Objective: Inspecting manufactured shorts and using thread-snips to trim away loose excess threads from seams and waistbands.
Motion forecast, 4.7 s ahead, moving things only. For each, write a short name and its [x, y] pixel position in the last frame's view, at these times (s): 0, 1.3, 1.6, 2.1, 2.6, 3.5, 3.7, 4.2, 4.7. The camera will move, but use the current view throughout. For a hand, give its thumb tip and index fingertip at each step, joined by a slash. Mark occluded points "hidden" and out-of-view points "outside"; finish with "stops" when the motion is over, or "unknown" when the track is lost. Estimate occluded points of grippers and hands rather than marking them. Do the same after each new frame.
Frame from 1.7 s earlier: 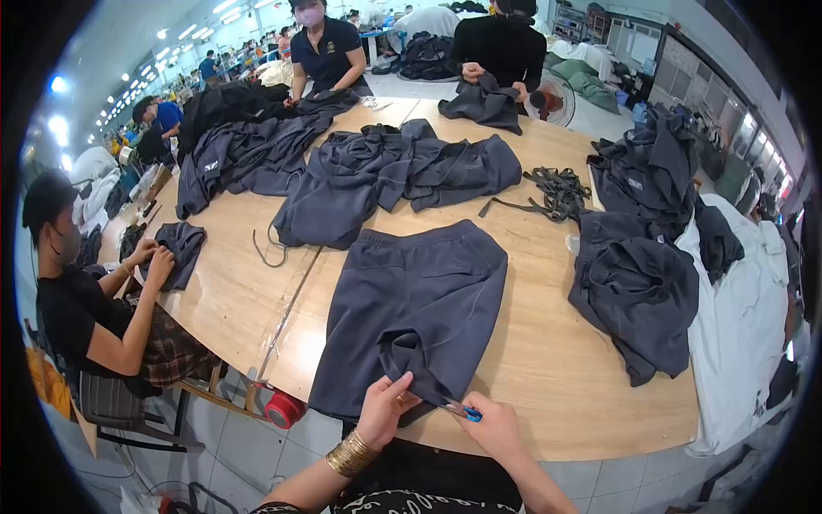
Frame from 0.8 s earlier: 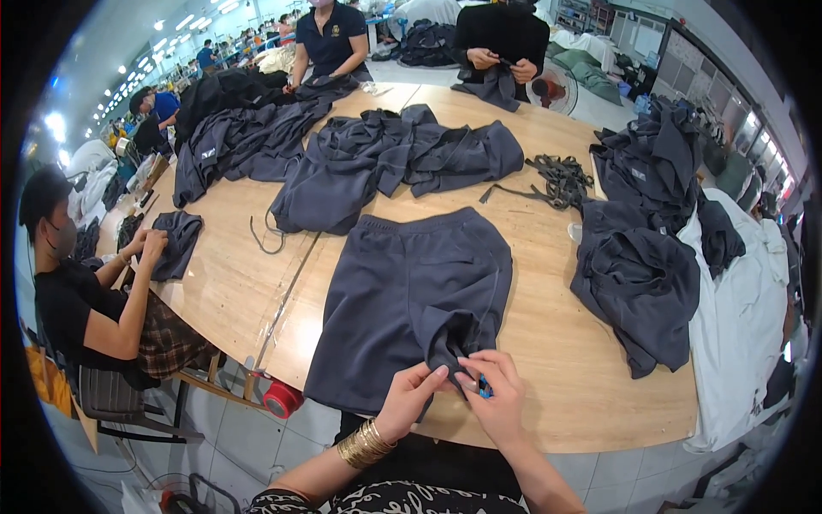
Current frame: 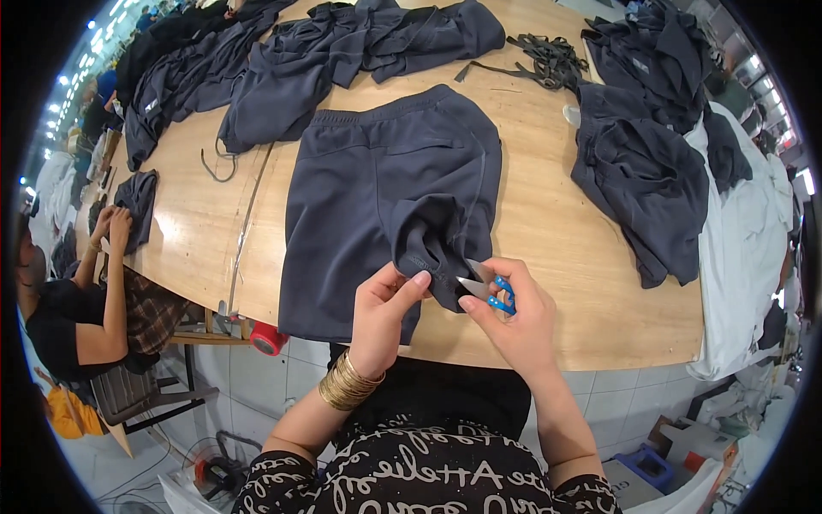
blue-handled thread snips: [495, 292] [468, 284] [468, 284] [474, 287] [464, 289] stops
left hand: [420, 272]/[429, 265] [410, 275]/[414, 266] stops
right hand: [470, 293]/[487, 269] [448, 291]/[472, 272] [448, 292]/[470, 274] [452, 293]/[472, 282] [446, 296]/[467, 280] [452, 291]/[470, 278] [452, 292]/[471, 279] [444, 293]/[468, 277] [445, 295]/[469, 277]

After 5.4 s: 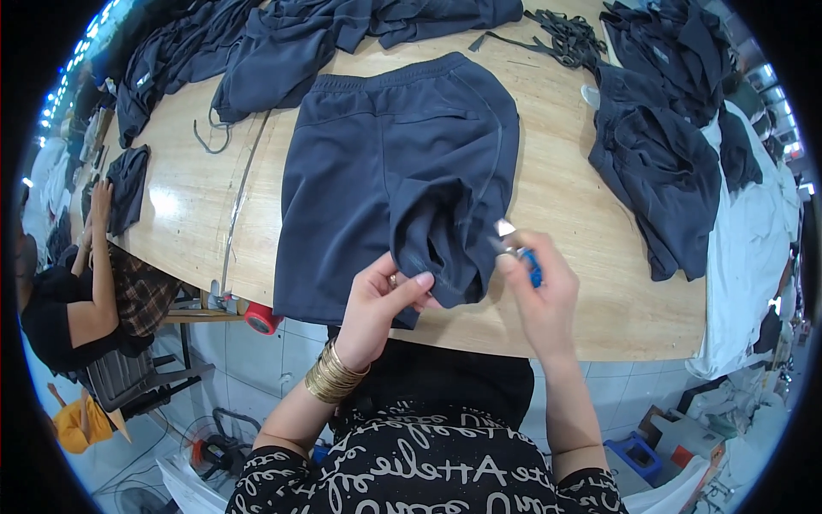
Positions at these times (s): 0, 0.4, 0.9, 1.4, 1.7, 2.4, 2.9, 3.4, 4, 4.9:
dark gray shorts: [392, 180] [390, 185] [391, 185] [390, 184] [390, 185] [390, 185] [389, 185] [394, 190] [428, 264] [448, 252]
blue-handled thread snips: [520, 254] [487, 274] [473, 278] [475, 278] [480, 277] [484, 278] [497, 273] [485, 262] [618, 292] [510, 204]
left hand: [426, 279]/[429, 270] [406, 268]/[410, 257] [415, 266]/[419, 252] [426, 272]/[421, 249] [427, 273]/[423, 250] [426, 272]/[422, 252] [442, 286]/[438, 260] [301, 232]/[280, 206] [303, 246]/[311, 229] [448, 174]/[452, 156]
right hand: [498, 257]/[512, 247] [463, 280]/[482, 257] [455, 286]/[475, 268] [456, 285]/[476, 269] [460, 283]/[481, 268] [462, 282]/[482, 268] [470, 276]/[494, 256] [482, 262]/[488, 237] [602, 287]/[606, 285] [483, 192]/[489, 171]

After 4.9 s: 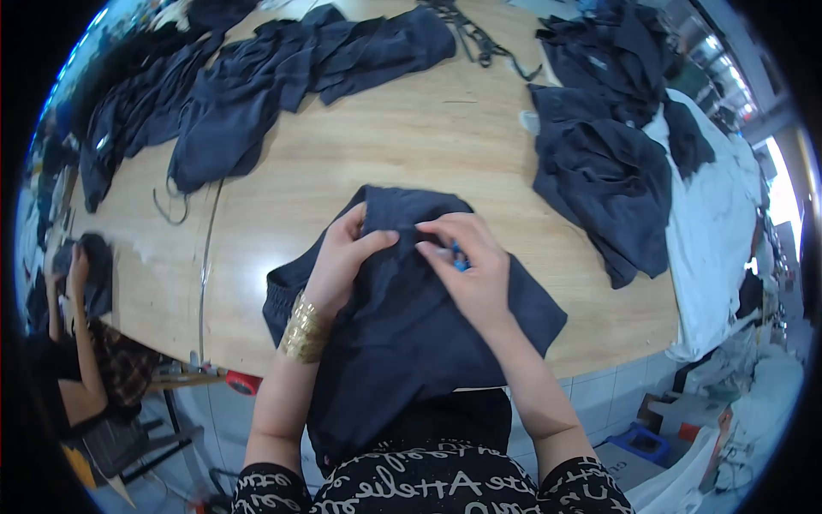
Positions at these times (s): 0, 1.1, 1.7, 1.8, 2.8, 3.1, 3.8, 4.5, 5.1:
dark gray shorts: [405, 308] [439, 321] [412, 342] [412, 337] [405, 338] [404, 337] [404, 338] [403, 340] [404, 348]
blue-handled thread snips: [456, 256] [486, 327] [463, 316] [462, 312] [471, 312] [463, 314] [457, 313] [460, 317] [483, 297]
left hand: [395, 236]/[397, 216] [387, 288]/[357, 231] [414, 302]/[367, 240] [416, 299]/[370, 234] [412, 301]/[372, 233] [410, 302]/[373, 236] [412, 309]/[377, 238] [412, 308]/[378, 237] [432, 335]/[409, 262]
right hand: [429, 248]/[432, 228] [459, 321]/[462, 322] [436, 311]/[447, 297] [435, 309]/[448, 300] [452, 321]/[470, 303] [444, 323]/[463, 302] [445, 320]/[463, 304] [446, 323]/[463, 305] [442, 300]/[450, 265]

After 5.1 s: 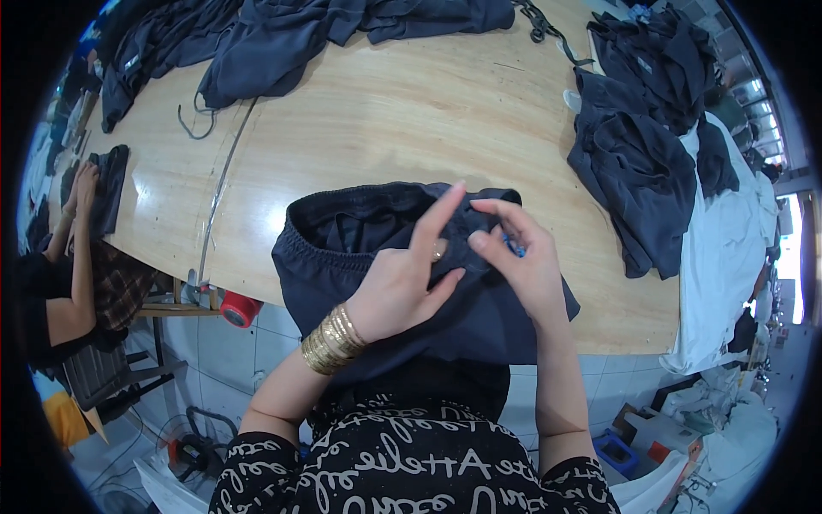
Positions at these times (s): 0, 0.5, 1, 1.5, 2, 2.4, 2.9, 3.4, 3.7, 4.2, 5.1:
dark gray shorts: [421, 283] [422, 288] [466, 257] [480, 294] [466, 281] [478, 290] [500, 258] [512, 256] [483, 278] [511, 242] [528, 179]
blue-handled thread snips: [511, 244] [444, 247] [673, 221] [705, 245] [651, 231] [669, 230] [668, 209] [666, 231] [577, 237] [663, 205] [683, 228]
left hand: [453, 275]/[447, 188] [366, 191]/[372, 161] [365, 135]/[338, 148] [435, 158]/[443, 175] [453, 158]/[461, 167] [458, 239]/[465, 216] [385, 204]/[426, 195] [384, 187]/[426, 187] [473, 216]/[477, 218] [393, 175]/[415, 174] [340, 129]/[375, 131]
right hand: [470, 238]/[481, 206] [439, 255]/[462, 207] [643, 211]/[640, 196] [675, 235]/[671, 236] [622, 233]/[622, 222] [637, 219]/[633, 206] [631, 204]/[632, 211] [638, 223]/[636, 233] [537, 230]/[540, 217] [636, 200]/[634, 199] [674, 208]/[664, 199]

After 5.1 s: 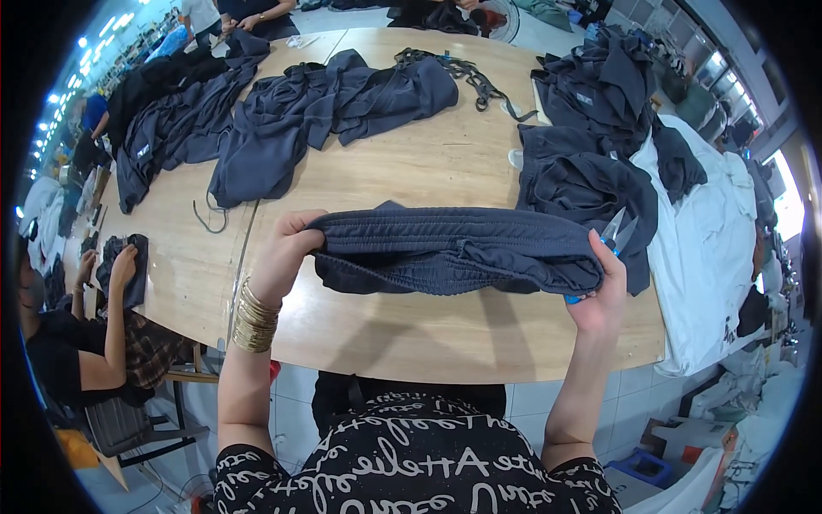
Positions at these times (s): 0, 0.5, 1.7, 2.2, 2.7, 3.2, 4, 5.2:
dark gray shorts: [450, 253] [441, 260] [422, 287] [412, 275] [411, 282] stops
blue-handled thread snips: [606, 252] [612, 245] [454, 347] [457, 309] [460, 318] [458, 318] [469, 320] [454, 323]
left hand: [320, 238]/[342, 237] [314, 243]/[339, 234] [426, 299]/[405, 319] [412, 286]/[402, 312] [413, 297]/[405, 316] [415, 298]/[409, 315] [414, 292]/[402, 313] [419, 298]/[408, 318]
right hand: [596, 237]/[582, 233] [597, 244]/[591, 245] [435, 336]/[434, 319] [444, 316]/[455, 295] [447, 325]/[458, 305] [446, 326]/[458, 305] [449, 332]/[463, 307] [446, 333]/[459, 314]

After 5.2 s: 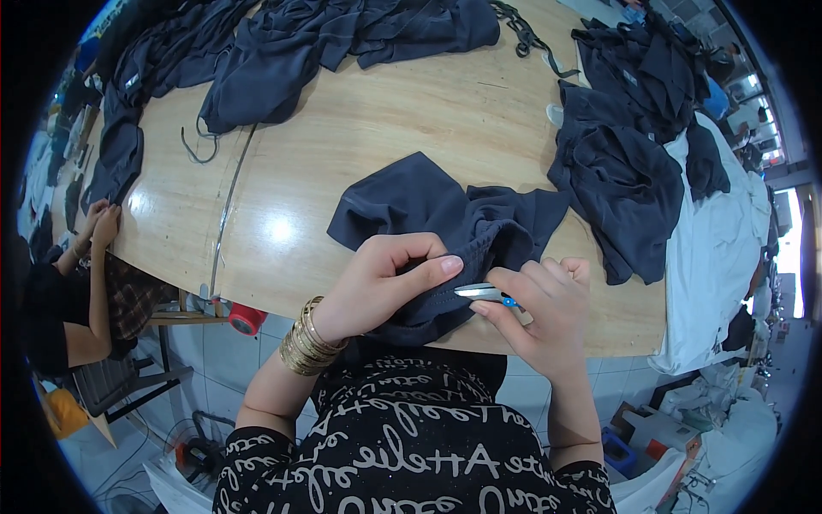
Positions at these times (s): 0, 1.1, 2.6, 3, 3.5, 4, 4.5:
blue-handled thread snips: [491, 296] [534, 271] [531, 292] [510, 292] stops
left hand: [457, 262]/[437, 283] [421, 248]/[420, 272] [450, 292]/[449, 288] stops
right hand: [479, 306]/[498, 286] [492, 271]/[503, 251] [479, 307]/[489, 279] [486, 310]/[511, 279] [480, 311]/[509, 285] [488, 303]/[512, 285] [483, 302]/[510, 283]

